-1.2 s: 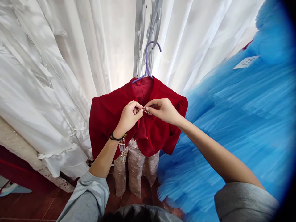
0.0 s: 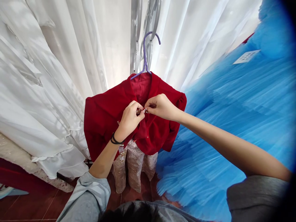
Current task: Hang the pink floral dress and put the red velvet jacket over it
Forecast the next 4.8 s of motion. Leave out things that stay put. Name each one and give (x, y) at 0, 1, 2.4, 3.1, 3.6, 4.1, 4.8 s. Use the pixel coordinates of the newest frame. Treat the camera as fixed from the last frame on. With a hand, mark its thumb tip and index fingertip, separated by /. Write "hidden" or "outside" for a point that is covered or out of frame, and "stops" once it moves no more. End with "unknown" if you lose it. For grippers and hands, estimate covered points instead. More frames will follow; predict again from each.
left hand: (141, 112)/(142, 112) (140, 110)/(142, 112) (141, 110)/(143, 108) (141, 109)/(143, 106) (141, 109)/(143, 111) stops
right hand: (148, 108)/(146, 112) (146, 107)/(143, 111) (146, 111)/(145, 109) (144, 106)/(141, 108) (146, 106)/(142, 110) (147, 105)/(143, 110) (148, 105)/(149, 112)

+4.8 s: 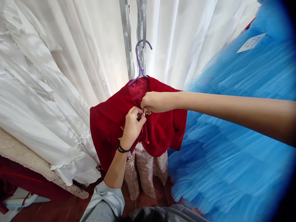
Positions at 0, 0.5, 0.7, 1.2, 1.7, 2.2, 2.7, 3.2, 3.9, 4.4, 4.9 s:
red velvet jacket: (140, 120) (141, 119) (140, 118) (140, 119) (140, 119) (141, 119) (140, 119) (143, 117) (149, 116) (151, 117) (153, 117)
left hand: (142, 114)/(144, 115) (143, 113)/(144, 115) (143, 113)/(144, 115) (144, 115)/(144, 115) (143, 113)/(143, 114) (145, 114)/(144, 115) (144, 111)/(144, 113) (146, 107)/(144, 108) (146, 106)/(146, 108) (148, 107)/(146, 109) (151, 111)/(149, 113)
right hand: (148, 107)/(149, 114) (146, 109)/(146, 114) (147, 111)/(148, 114) (146, 115)/(148, 113) (145, 113)/(148, 113) (146, 113)/(149, 113) (147, 109)/(147, 111) (153, 105)/(149, 102) (151, 108)/(148, 102) (148, 116)/(144, 115) (150, 114)/(145, 113)

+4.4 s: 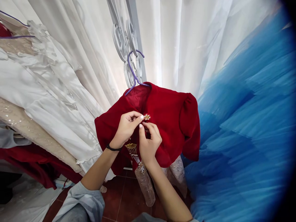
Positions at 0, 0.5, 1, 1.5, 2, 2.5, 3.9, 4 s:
red velvet jacket: (148, 126) (150, 126) (147, 128) (145, 128) (143, 128) (142, 127) (144, 131) (145, 130)
left hand: (145, 116)/(144, 118) (147, 121)/(146, 122) (144, 120)/(144, 122) (146, 120)/(141, 124) (146, 122)/(144, 125) (146, 121)/(146, 124) (140, 128)/(141, 122) (138, 126)/(138, 121)
right hand: (144, 126)/(142, 124) (146, 123)/(143, 122) (144, 122)/(143, 122) (147, 123)/(145, 124) (147, 123)/(144, 126) (148, 123)/(146, 125) (157, 125)/(156, 123) (155, 121)/(154, 113)

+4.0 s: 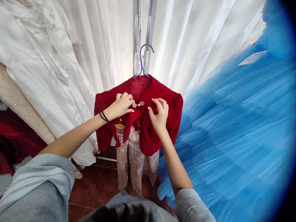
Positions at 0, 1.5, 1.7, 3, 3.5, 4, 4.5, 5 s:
left hand: (134, 110)/(134, 106) (134, 107)/(139, 96) (143, 123)/(135, 117) (132, 117)/(132, 110) (130, 119)/(127, 120) (130, 116)/(127, 112) (138, 107)/(139, 106) (139, 105)/(139, 108)
right hand: (150, 107)/(151, 101) (128, 138)/(134, 128) (149, 140)/(152, 139) unknown

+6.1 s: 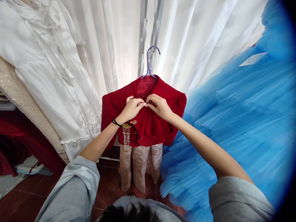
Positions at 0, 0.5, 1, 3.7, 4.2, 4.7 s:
pink floral dress: (141, 157) (141, 157) (141, 157) (145, 147) (142, 142) (141, 145)
left hand: (144, 103)/(144, 107) (144, 101)/(141, 107) (142, 102)/(142, 108) (123, 132)/(121, 127) (123, 131)/(122, 130) (106, 102)/(101, 93)

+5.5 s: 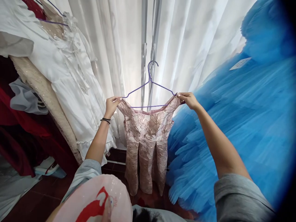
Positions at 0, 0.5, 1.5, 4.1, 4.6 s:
pink floral dress: (147, 141) (149, 144) (147, 145) (144, 169) (141, 149)
purple clothes hanger: (150, 88) (155, 88) (159, 87) (150, 88) (150, 88)
left hand: (122, 98)/(122, 98) (126, 104)/(125, 105) (130, 107)/(129, 108) (118, 149)/(121, 151) (116, 115)/(114, 112)
right hand: (175, 96)/(176, 97) (183, 104)/(184, 105) (185, 112)/(185, 111) (175, 148)/(172, 147) (168, 121)/(166, 117)

